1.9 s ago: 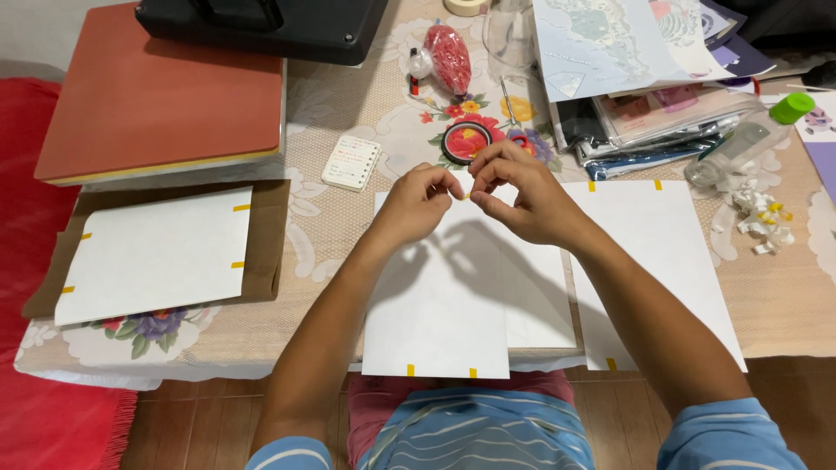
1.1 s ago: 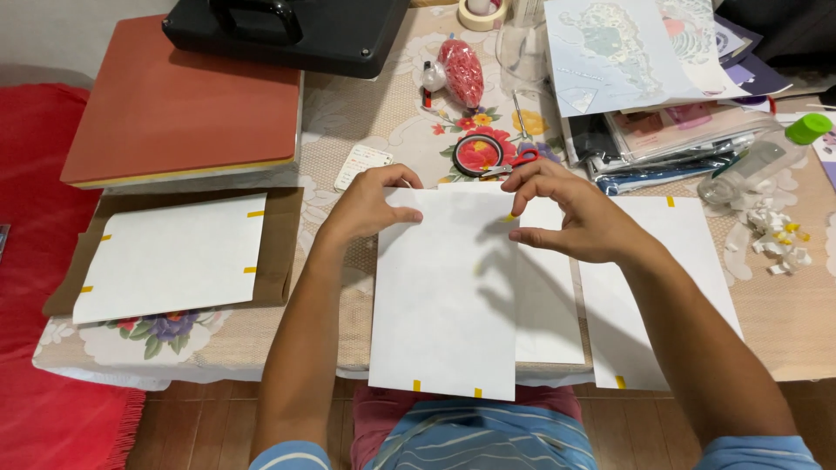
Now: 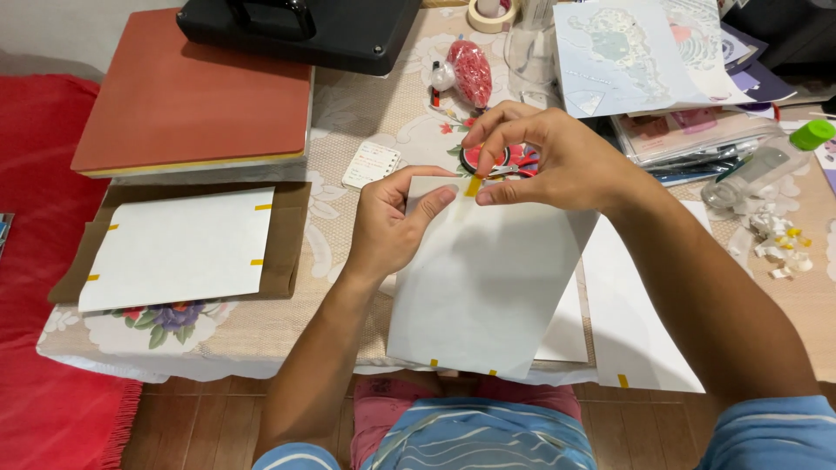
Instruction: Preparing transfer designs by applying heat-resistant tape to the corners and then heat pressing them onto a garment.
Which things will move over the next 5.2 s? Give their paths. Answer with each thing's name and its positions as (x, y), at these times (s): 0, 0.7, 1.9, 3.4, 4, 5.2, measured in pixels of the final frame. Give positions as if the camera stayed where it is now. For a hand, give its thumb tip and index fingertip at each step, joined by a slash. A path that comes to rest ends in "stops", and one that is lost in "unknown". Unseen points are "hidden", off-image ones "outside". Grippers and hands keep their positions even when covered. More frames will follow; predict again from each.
small strip of yellow tape: (473, 187) (467, 193) (483, 226) (487, 180) (490, 178) (466, 171)
left hand: (444, 193)/(446, 179) (454, 190)/(454, 180) (458, 184)/(456, 177) (465, 191)/(462, 181) (473, 183)/(473, 173) (446, 173)/(444, 162)
right hand: (478, 207)/(479, 177) (469, 188)/(481, 174) (491, 235)/(493, 220) (475, 181)/(493, 176) (486, 188)/(494, 188) (555, 197)/(532, 181)

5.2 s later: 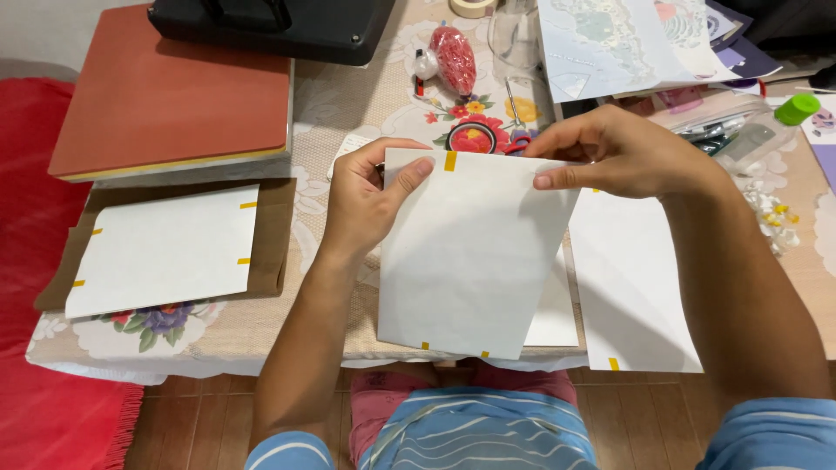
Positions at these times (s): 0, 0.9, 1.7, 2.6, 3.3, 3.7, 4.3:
white transfer sheet with yellow tape tabs: (470, 251) (457, 152) (489, 159) (478, 130) (478, 144) (502, 152) (474, 132)
small strip of yellow tape: (451, 161) (579, 122) (620, 171) (630, 176) (621, 182) (634, 190) (624, 176)
left hand: (429, 163)/(427, 152) (526, 253)/(501, 210) (557, 242)/(525, 202) (555, 247)/(510, 191) (544, 244)/(503, 194) (554, 244)/(518, 210) (550, 226)/(510, 196)
right hand: (541, 184)/(518, 168) (555, 234)/(559, 209) (574, 249)/(575, 248) (585, 247)/(581, 243) (576, 239)/(578, 251) (575, 254)/(587, 262) (573, 252)/(577, 258)

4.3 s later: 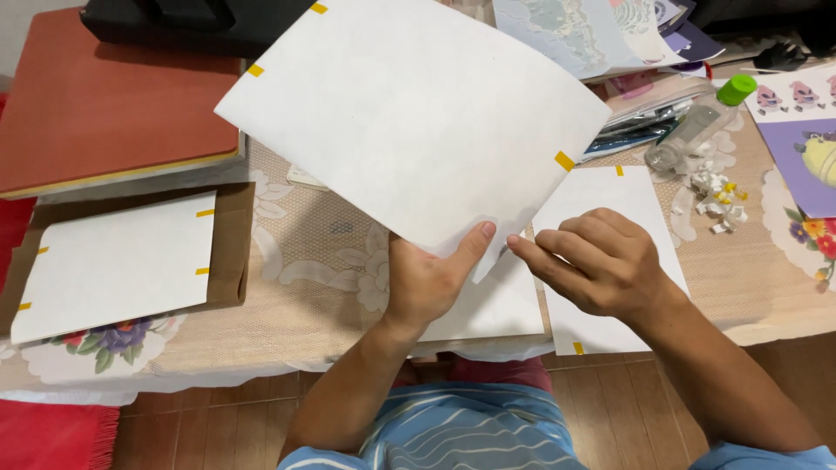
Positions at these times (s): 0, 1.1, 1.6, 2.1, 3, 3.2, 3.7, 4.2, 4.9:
white transfer sheet with yellow tape tabs: (415, 124) (526, 178) (533, 184) (510, 165) (461, 184) (452, 171) (444, 156) (266, 222) (333, 254)
small strip of yellow tape: (564, 161) (606, 168) (605, 168) (578, 140) (552, 181) (562, 194) (562, 224) (376, 177) (419, 219)
small white paper scrap: hidden hidden hidden (520, 257) (709, 192) (719, 200) hidden hidden hidden
left hand: (495, 215)/(458, 188) (502, 237)/(495, 188) (502, 236)/(501, 200) (480, 226)/(477, 183) (482, 247)/(454, 191) (494, 251)/(469, 198) (482, 269)/(459, 207) (328, 266)/(293, 245) (383, 276)/(359, 264)
right hand: (522, 239)/(527, 245) (524, 266)/(533, 273) (523, 263)/(528, 282) (513, 258)/(523, 273) (707, 207)/(712, 197) (731, 205)/(727, 195) (576, 226)/(568, 213) (491, 166)/(492, 147) (452, 142)/(434, 136)

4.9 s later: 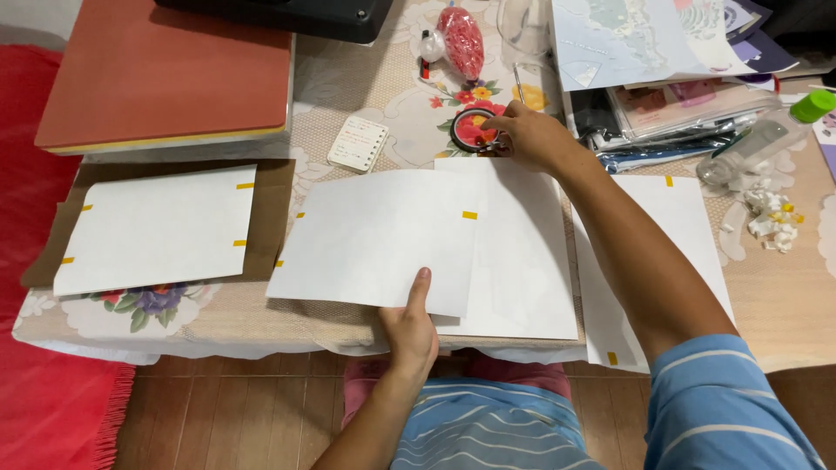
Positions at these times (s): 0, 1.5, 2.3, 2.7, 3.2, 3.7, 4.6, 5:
white transfer sheet with yellow tape tabs: (379, 242) (404, 198) (417, 196) (415, 194) (428, 199) (429, 197) (431, 191) (396, 188)
small strip of yellow tape: (469, 215) (521, 199) (533, 204) (530, 203) (543, 212) (543, 210) (550, 208) (519, 176)
small strip of yellow tape: (486, 134) (497, 267) (499, 278) (508, 292) (504, 287) (507, 284) (503, 268) (501, 262)
left hand: (427, 270)/(403, 255) (455, 255)/(435, 230) (456, 254)/(438, 223) (457, 255)/(439, 226) (469, 261)/(452, 229) (467, 257)/(447, 225) (471, 258)/(455, 222) (451, 250)/(426, 220)
right hand: (505, 140)/(486, 132) (505, 278)/(518, 261) (500, 288)/(508, 262) (508, 304)/(534, 283) (507, 301)/(536, 281) (507, 290)/(537, 268) (504, 283)/(545, 264) (522, 280)/(541, 287)

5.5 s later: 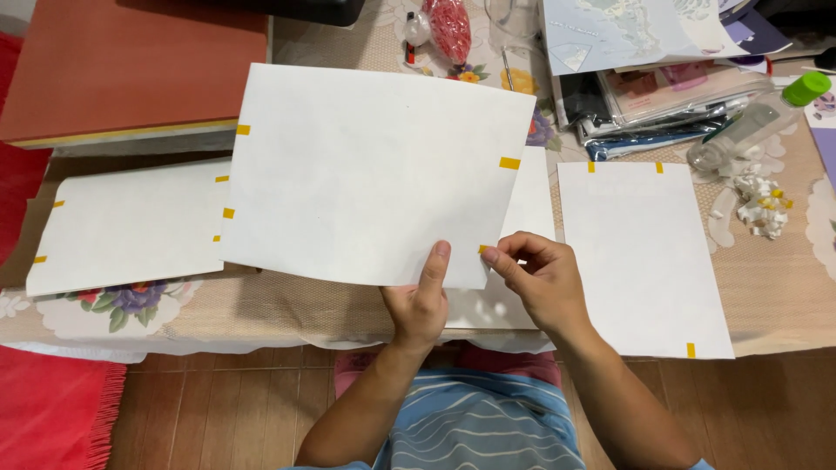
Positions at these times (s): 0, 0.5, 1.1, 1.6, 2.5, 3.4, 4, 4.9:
white transfer sheet with yellow tape tabs: (379, 176) (395, 167) (413, 169) (436, 182) (394, 158) (305, 112) outside outside
small strip of yellow tape: (509, 163) (529, 174) (547, 195) (557, 201) (525, 176) (487, 170) (304, 154) outside
small strip of yellow tape: (485, 249) (492, 260) (501, 273) (531, 282) (483, 236) (385, 223) (15, 138) outside
left hand: (444, 245)/(413, 216) (457, 251)/(426, 219) (467, 260)/(443, 224) (377, 227)/(366, 208) (264, 173)/(266, 168) (27, 93)/(63, 104) outside outside
right hand: (485, 252)/(491, 261) (488, 258)/(494, 274) (501, 274)/(498, 282) (538, 306)/(533, 277) (491, 250)/(503, 222) (449, 173)/(451, 173) (252, 73)/(269, 60) outside

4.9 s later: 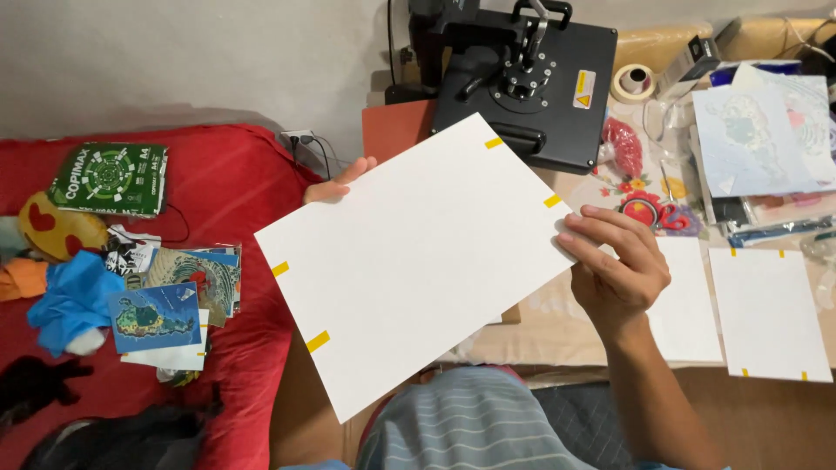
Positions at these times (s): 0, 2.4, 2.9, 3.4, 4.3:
white transfer sheet with yellow tape tabs: (411, 261) (446, 192) stops
white transfer sheet with four yellow tape tabs: (440, 298) (440, 298) (440, 298) (437, 292) (554, 315)
small strip of yellow tape: (492, 144) (416, 139) stops
left hand: (366, 218)/(360, 195) (463, 21)/(463, 10) outside (387, 303)/(376, 302) (492, 332)/(480, 318)

